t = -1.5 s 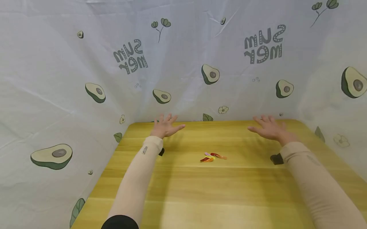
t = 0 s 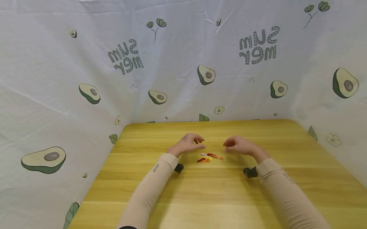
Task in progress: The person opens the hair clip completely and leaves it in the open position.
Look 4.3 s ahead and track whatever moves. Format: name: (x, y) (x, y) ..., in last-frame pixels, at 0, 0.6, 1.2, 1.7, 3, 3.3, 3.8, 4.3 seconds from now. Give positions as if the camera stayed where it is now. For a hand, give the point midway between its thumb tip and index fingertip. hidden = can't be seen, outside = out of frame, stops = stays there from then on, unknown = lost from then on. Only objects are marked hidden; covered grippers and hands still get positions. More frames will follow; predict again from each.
light orange hair clip: (219, 158) (219, 158) (219, 158) (218, 157) (218, 157) (218, 156) (216, 152) (210, 149)
left hand: (212, 144) (219, 153) (220, 156) (222, 157) (222, 159) (222, 158) (219, 154) (214, 151)
right hand: (231, 149) (231, 155) (229, 158) (228, 159) (229, 161) (229, 160) (227, 155) (221, 152)

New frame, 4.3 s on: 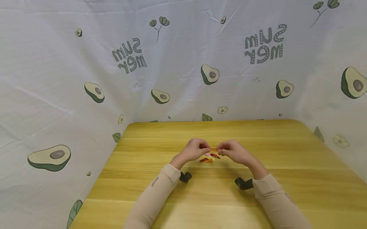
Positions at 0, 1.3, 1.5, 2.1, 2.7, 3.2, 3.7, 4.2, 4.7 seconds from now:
light orange hair clip: (213, 149) (212, 145) (212, 145) (213, 148) (213, 148) (213, 148) (212, 150) (208, 152) (205, 156)
left hand: (217, 151) (216, 149) (217, 149) (217, 151) (217, 151) (216, 152) (215, 152) (211, 155) (207, 158)
right hand: (224, 152) (223, 147) (223, 147) (224, 150) (224, 151) (225, 150) (224, 152) (219, 154) (216, 158)

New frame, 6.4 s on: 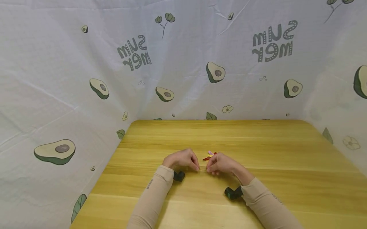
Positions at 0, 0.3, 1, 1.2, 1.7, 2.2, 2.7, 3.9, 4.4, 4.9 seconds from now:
left hand: (206, 172) (206, 173) (206, 173) (206, 173) (207, 164) (209, 156) (213, 155) (217, 159) stops
right hand: (214, 172) (214, 173) (214, 174) (214, 173) (219, 163) (224, 157) (225, 158) (225, 162) stops

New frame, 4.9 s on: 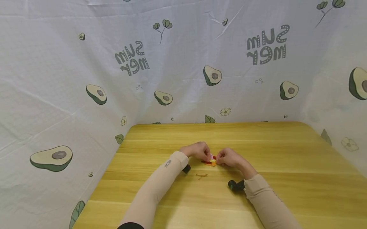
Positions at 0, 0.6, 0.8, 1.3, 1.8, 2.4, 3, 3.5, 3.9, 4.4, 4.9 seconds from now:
yellow hair clip: (213, 160) (212, 156) (211, 157) (209, 157) (207, 156) (207, 153) (208, 152) (207, 151) (208, 149) stops
left hand: (215, 162) (215, 158) (214, 158) (211, 158) (211, 157) (211, 154) (212, 154) (212, 153) (212, 151) stops
right hand: (224, 164) (224, 159) (223, 159) (221, 158) (220, 158) (219, 157) (219, 155) (219, 153) stops

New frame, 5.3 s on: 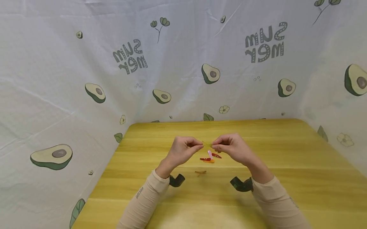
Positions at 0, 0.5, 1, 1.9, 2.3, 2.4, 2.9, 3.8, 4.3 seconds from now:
yellow hair clip: (207, 146) (206, 152) (204, 165) (202, 180) (202, 182) stops
left hand: (210, 147) (209, 155) (207, 167) (205, 183) (205, 185) (205, 186) (204, 188) stops
right hand: (220, 148) (218, 156) (216, 167) (214, 181) (214, 183) (213, 183) (213, 186) stops

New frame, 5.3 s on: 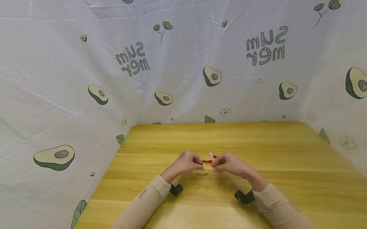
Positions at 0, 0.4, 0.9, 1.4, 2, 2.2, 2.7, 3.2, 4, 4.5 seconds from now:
left hand: (211, 170) (211, 163) (209, 161) (209, 162) (209, 162) (210, 162) (210, 162) (210, 162) (209, 160) (209, 159)
right hand: (220, 170) (223, 164) (221, 162) (218, 161) (218, 163) (218, 163) (218, 163) (219, 164) (218, 162) (217, 159)

